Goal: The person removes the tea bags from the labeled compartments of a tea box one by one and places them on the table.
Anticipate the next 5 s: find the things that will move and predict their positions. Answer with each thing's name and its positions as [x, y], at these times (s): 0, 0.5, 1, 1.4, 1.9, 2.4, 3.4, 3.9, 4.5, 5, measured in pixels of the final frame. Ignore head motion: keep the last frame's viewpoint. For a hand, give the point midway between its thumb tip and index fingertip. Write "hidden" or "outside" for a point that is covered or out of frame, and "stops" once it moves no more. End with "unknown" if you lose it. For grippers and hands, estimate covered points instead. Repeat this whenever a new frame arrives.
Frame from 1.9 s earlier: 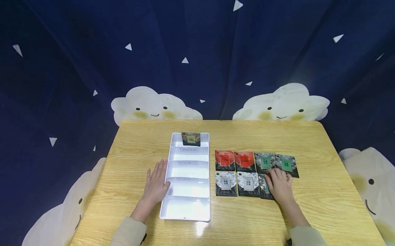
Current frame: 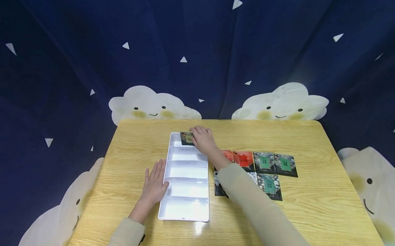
black and gold tea bag: [189, 139] [187, 139] [186, 142] [187, 142] [188, 140] [193, 136] [233, 147] [262, 160] [288, 176] [292, 188]
right hand: [193, 134] [188, 135] [190, 139] [190, 139] [192, 137] [199, 131] [240, 140] [269, 152] [295, 167] [296, 177]

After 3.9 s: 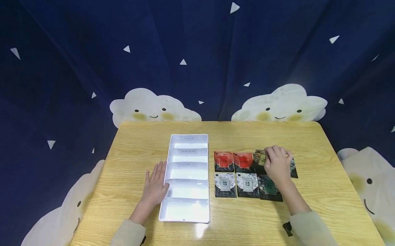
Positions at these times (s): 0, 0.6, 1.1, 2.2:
black and gold tea bag: [262, 161] [288, 176] [292, 189] [287, 190]
right hand: [268, 153] [294, 168] [296, 178] [291, 179]

